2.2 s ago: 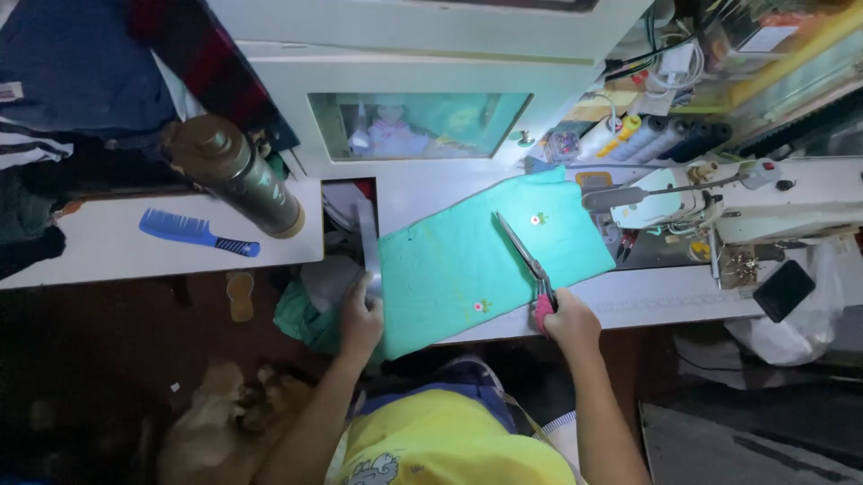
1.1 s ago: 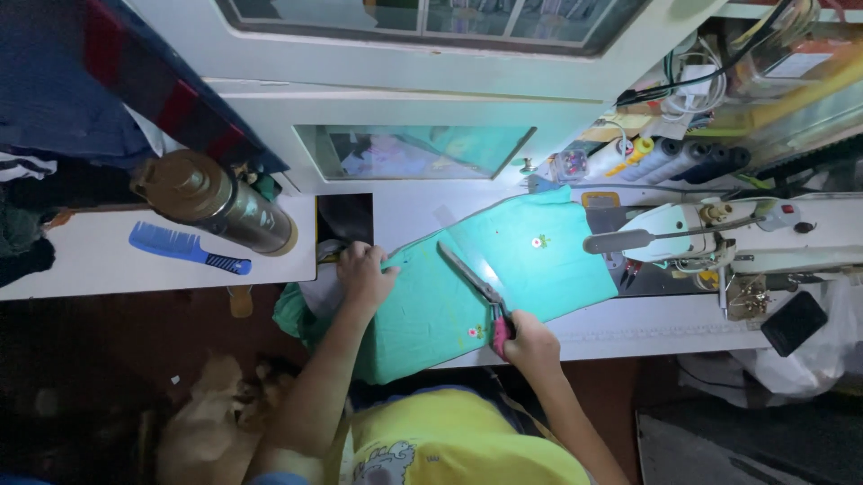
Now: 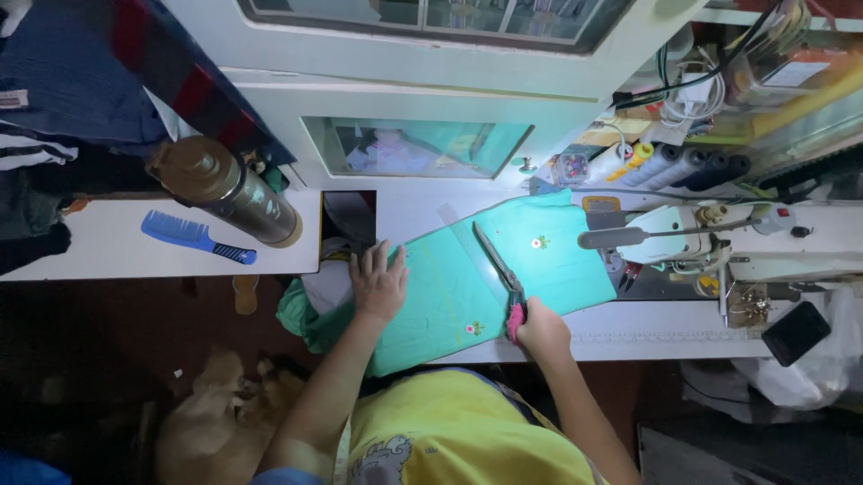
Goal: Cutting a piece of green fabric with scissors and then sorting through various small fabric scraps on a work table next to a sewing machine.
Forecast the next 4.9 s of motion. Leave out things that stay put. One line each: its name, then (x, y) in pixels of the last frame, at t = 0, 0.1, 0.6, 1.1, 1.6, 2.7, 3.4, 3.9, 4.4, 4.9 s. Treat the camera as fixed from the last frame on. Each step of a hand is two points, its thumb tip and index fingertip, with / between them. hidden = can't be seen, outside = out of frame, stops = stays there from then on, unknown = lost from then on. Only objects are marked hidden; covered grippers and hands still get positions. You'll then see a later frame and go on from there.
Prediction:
pink-handled scissors: (511, 283) (511, 284) (496, 371) (493, 389) (529, 343) (545, 295) (490, 395) (479, 434) (466, 424) (461, 414)
green fabric with embroidered flowers: (488, 279) (487, 279) (492, 280) (492, 280) (490, 278) (495, 295) stops
left hand: (405, 268)/(402, 251) (406, 271)/(401, 249) (445, 344)/(435, 300) (363, 337)/(356, 315) (358, 333)/(355, 334) (372, 308)/(358, 287) (429, 317)/(417, 278) (431, 361)/(437, 348) (438, 362)/(442, 356) (440, 364)/(440, 359)
right hand: (514, 312)/(526, 320) (515, 313)/(527, 319) (488, 412)/(518, 416) (484, 436)/(511, 439) (511, 384)/(536, 395) (551, 337)/(559, 338) (478, 445)/(507, 453) (473, 480)/outside (456, 471)/(469, 475) (449, 460)/(463, 462)

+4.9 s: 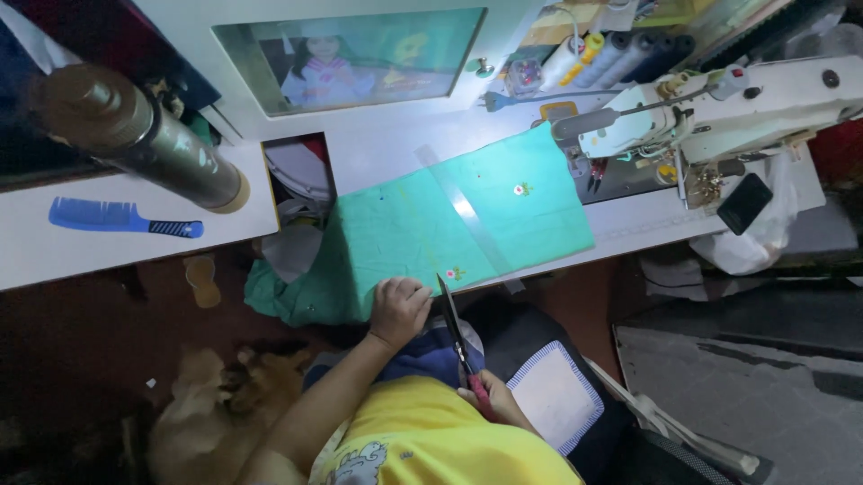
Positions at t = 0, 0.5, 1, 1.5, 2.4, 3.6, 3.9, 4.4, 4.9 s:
pink-handled scissors: (460, 345) (455, 337) (456, 334) (457, 333) (457, 332) (457, 332) (456, 315) stops
right hand: (457, 389)/(471, 388) (451, 383)/(460, 381) (451, 379)/(455, 374) (451, 375)/(457, 373) (449, 374)/(455, 375) (447, 377)/(454, 372) (447, 354)/(463, 358) (447, 350)/(463, 356) (446, 354)/(471, 358)

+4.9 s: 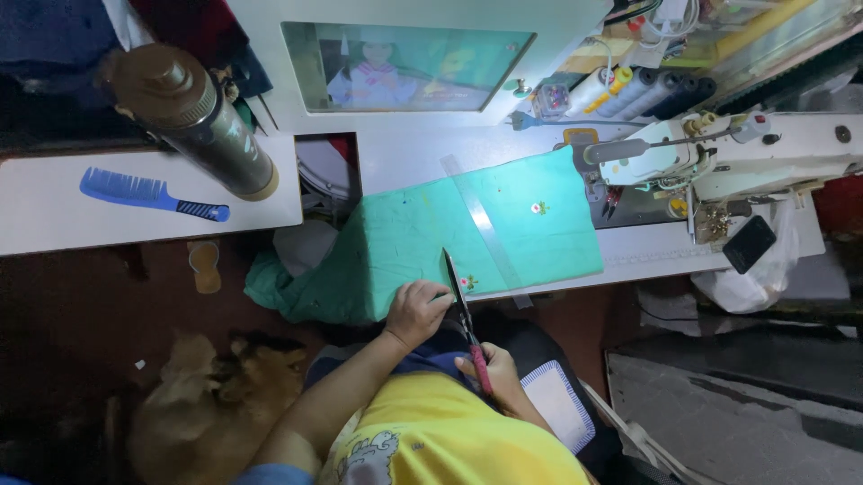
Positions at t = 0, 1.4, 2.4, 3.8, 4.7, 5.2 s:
pink-handled scissors: (465, 318) (459, 294) (453, 271) (448, 251) (446, 249) (441, 239)
left hand: (447, 301)/(453, 299) (423, 246)/(419, 221) (425, 241)/(409, 204) (420, 229)/(404, 194) stops
right hand: (455, 360)/(479, 366) (449, 336)/(469, 342) (442, 310)/(461, 318) (444, 277)/(459, 291) (436, 283)/(459, 289) (432, 269)/(453, 278)

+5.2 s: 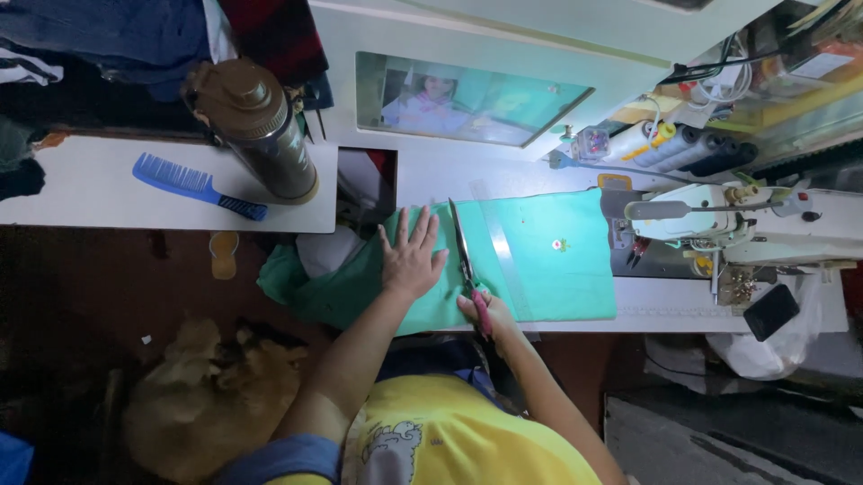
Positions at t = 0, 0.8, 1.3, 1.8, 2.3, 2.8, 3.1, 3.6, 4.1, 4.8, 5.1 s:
pink-handled scissors: (467, 268) (464, 261) (463, 259) (461, 251) (463, 250) (477, 284) (449, 273) (438, 271) stops
clear plastic ruler: (503, 253) (503, 253) (503, 253) (503, 253) (503, 253) (503, 253) (503, 253) (503, 253) (591, 306) (704, 373) (675, 307)
left hand: (446, 252)/(437, 218) (446, 252)/(436, 218) (445, 252)/(436, 219) (445, 251)/(436, 218) (444, 252)/(436, 218) (435, 244)/(421, 210) (417, 238)/(402, 204) (430, 249)/(407, 208) (457, 256)/(452, 226) (493, 235)/(447, 217) (484, 229)/(437, 219)
right hand: (454, 296)/(473, 309) (450, 288)/(468, 303) (448, 293)/(471, 304) (440, 271)/(461, 285) (441, 276)/(460, 287) (465, 333)/(482, 333) (441, 305)/(462, 313) (468, 301)/(480, 287) (511, 304)/(509, 296) (686, 363)/(682, 352) (666, 318)/(676, 307)

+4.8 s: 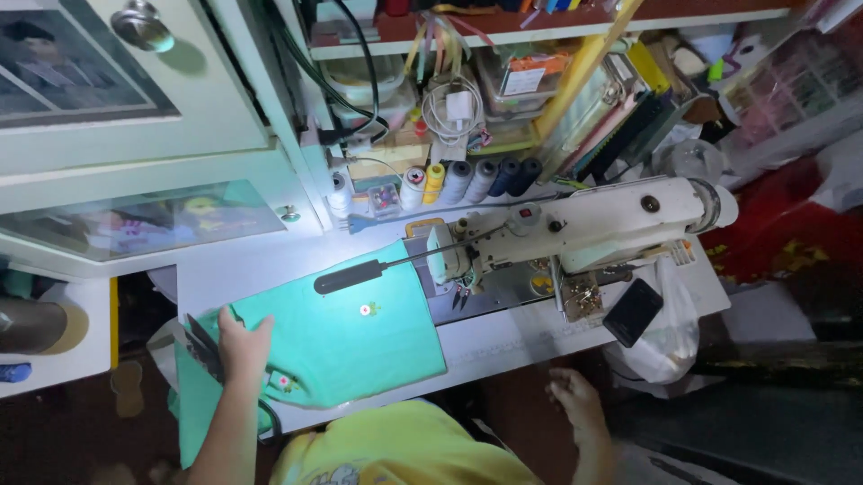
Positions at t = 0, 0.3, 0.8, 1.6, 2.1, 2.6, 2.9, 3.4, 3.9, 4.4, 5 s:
clear plastic ruler: (564, 393) (509, 331) stops
left hand: (268, 315)/(221, 309) (273, 308)/(223, 310) (270, 317)/(259, 320) (277, 365)/(265, 337) (300, 332)/(301, 302) (296, 334)/(296, 305) (297, 340)/(292, 310) (274, 371)/(276, 349) (270, 368)/(275, 352) (282, 364)/(277, 340) (276, 384)/(271, 341)
right hand: (553, 385)/(550, 373) (513, 343)/(526, 327) (395, 351)/(387, 341) (341, 301)/(342, 299) (324, 296)/(323, 298) (373, 352)/(375, 350) (511, 303)/(513, 303) (539, 264)/(544, 271) (557, 267)/(557, 267) (433, 331)/(442, 320) (416, 340)/(432, 322)

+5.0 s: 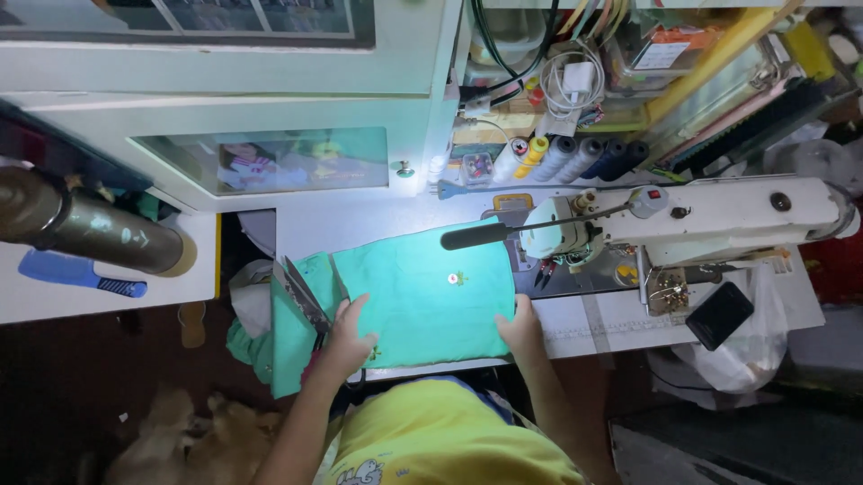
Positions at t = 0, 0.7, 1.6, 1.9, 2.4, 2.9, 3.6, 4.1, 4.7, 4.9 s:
green fabric with embroidered flowers: (429, 296) (451, 301) (457, 299) (458, 306) (453, 312) (460, 309) (458, 311) (450, 299) (431, 279) (424, 284)
left hand: (375, 339)/(369, 298) (417, 329)/(434, 273) (458, 300)/(470, 280) (454, 252)/(457, 230) (423, 278)/(413, 268) (433, 261)/(423, 253) (446, 271)/(446, 246) (474, 326)/(474, 289) (446, 321)/(421, 287) (415, 290)/(404, 295)
right hand: (495, 317)/(511, 301) (494, 343)/(502, 308) (496, 349)/(500, 329) (485, 350)/(498, 353) (513, 334)/(520, 334) (519, 326)/(525, 329) (507, 326)/(521, 314) (505, 324)/(515, 323) (466, 273)/(457, 263) (438, 268)/(456, 230)

